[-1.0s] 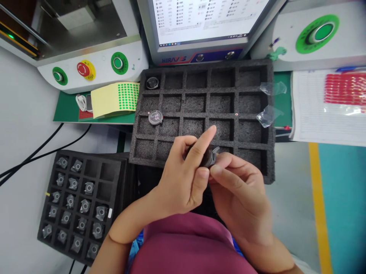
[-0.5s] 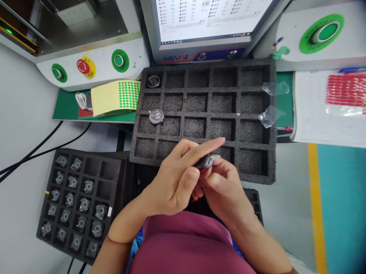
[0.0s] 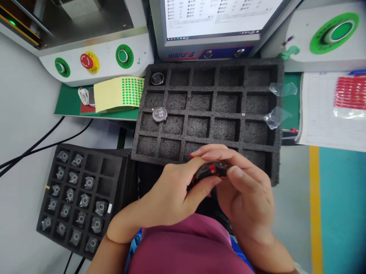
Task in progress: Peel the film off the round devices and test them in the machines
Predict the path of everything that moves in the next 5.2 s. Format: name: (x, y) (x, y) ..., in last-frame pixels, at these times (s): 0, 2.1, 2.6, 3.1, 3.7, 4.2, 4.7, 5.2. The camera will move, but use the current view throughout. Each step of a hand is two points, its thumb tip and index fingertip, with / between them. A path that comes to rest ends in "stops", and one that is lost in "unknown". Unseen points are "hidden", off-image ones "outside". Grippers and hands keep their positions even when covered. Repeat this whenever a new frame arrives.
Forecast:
round black smartwatch body: (212, 170) hidden hidden (160, 206) (171, 194) (187, 198) (187, 191) (198, 223)

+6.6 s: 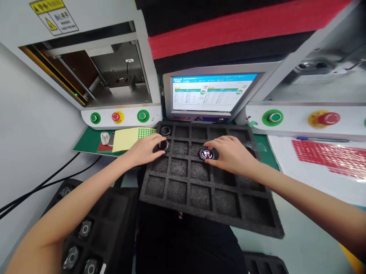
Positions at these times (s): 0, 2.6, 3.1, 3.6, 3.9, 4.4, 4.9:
round black smartwatch body: (208, 155) hidden hidden (315, 61) stops
round black smartwatch body: (162, 145) hidden hidden (119, 79) stops
right hand: (207, 158)/(204, 148) (315, 53)/(325, 50) (315, 45)/(320, 50) (213, 122)/(223, 121) (200, 124)/(203, 118) (196, 119)/(201, 117) (231, 178)/(227, 167)

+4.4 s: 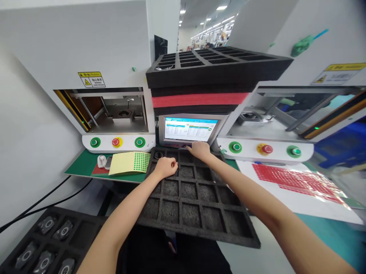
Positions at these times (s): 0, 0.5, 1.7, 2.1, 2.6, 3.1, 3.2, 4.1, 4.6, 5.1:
round black smartwatch body: hidden hidden (74, 268) (74, 268) (74, 268) (74, 268) (74, 268) (74, 268) (71, 272) (97, 245)
left hand: (180, 165)/(176, 163) (184, 176)/(178, 181) (183, 229)/(185, 233) (185, 228)/(186, 235) (188, 244)/(186, 249) (190, 267)/outside (189, 267)/outside (189, 260)/(186, 261) (76, 270)/(78, 257) (107, 243)/(105, 243)
right hand: (186, 147)/(189, 145) (211, 186)/(210, 181) (201, 222)/(199, 216) (199, 232)/(200, 219) (189, 244)/(187, 247) (189, 257)/(186, 265) (188, 258)/(184, 267) (187, 252)/(185, 261) (192, 237)/(193, 237) (196, 229)/(197, 221)

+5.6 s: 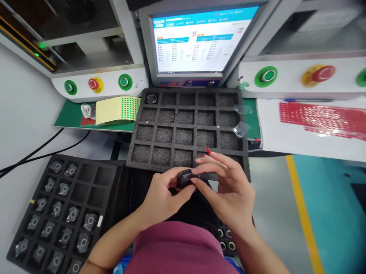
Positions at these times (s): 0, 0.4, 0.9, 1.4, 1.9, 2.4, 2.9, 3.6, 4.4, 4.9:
round black smartwatch body: (186, 179) (200, 180) (189, 168) (184, 170) (188, 171) (182, 174) (184, 171) (181, 166) (179, 165) (183, 166)
clear protective film: hidden (197, 187) (260, 157) (245, 143) (245, 152) stops
left hand: (196, 185)/(196, 177) (199, 168)/(198, 186) (194, 161)/(194, 173) (189, 165)/(188, 171) (190, 175)/(193, 164) (188, 181)/(188, 167) (187, 189)/(191, 158) (189, 190)/(187, 155) (185, 187)/(185, 154) (188, 185)/(194, 155)
right hand: (193, 176)/(208, 153) (208, 188)/(206, 192) (260, 161)/(293, 150) (242, 144)/(259, 136) (230, 169)/(235, 173) (194, 186)/(197, 191) (191, 183)/(194, 187) (187, 178)/(191, 187) (183, 174)/(189, 187) (189, 176)/(196, 179)

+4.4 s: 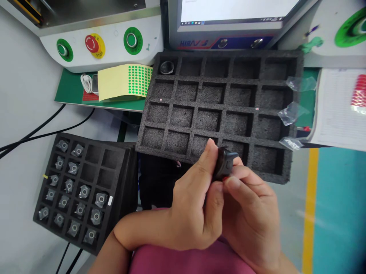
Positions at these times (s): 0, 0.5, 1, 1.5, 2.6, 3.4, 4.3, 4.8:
round black smartwatch body: (224, 163) (223, 165) (229, 175) (231, 178) (229, 184) (214, 176) (192, 93) (192, 93)
left hand: (219, 189)/(230, 146) (222, 186)/(243, 148) (224, 188)/(237, 177) (230, 192)/(240, 177) (214, 186)/(235, 180) (212, 183)/(219, 177) (229, 111)/(227, 115) (248, 139)/(257, 149)
right hand: (223, 174)/(227, 191) (233, 179)/(233, 178) (230, 179)/(220, 170) (232, 179)/(224, 173) (240, 191)/(236, 189) (223, 184)/(217, 177) outside/(365, 138) unknown

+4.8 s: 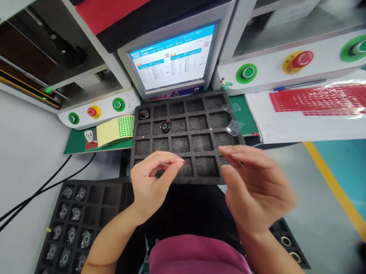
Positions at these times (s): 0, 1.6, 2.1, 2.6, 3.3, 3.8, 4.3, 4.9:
round black smartwatch body: (81, 194) (81, 194) (84, 200) (59, 208) (158, 206) (174, 201) (166, 201) (164, 198)
clear protective film: hidden hidden hidden hidden hidden (174, 213) (228, 94) (224, 95)
left hand: (182, 161)/(186, 166) (80, 201)/(84, 195) (85, 204)/(87, 191) (75, 196)/(71, 199) (176, 208)/(178, 195) (177, 190)/(181, 205) (166, 189)/(178, 201) (172, 193)/(177, 194)

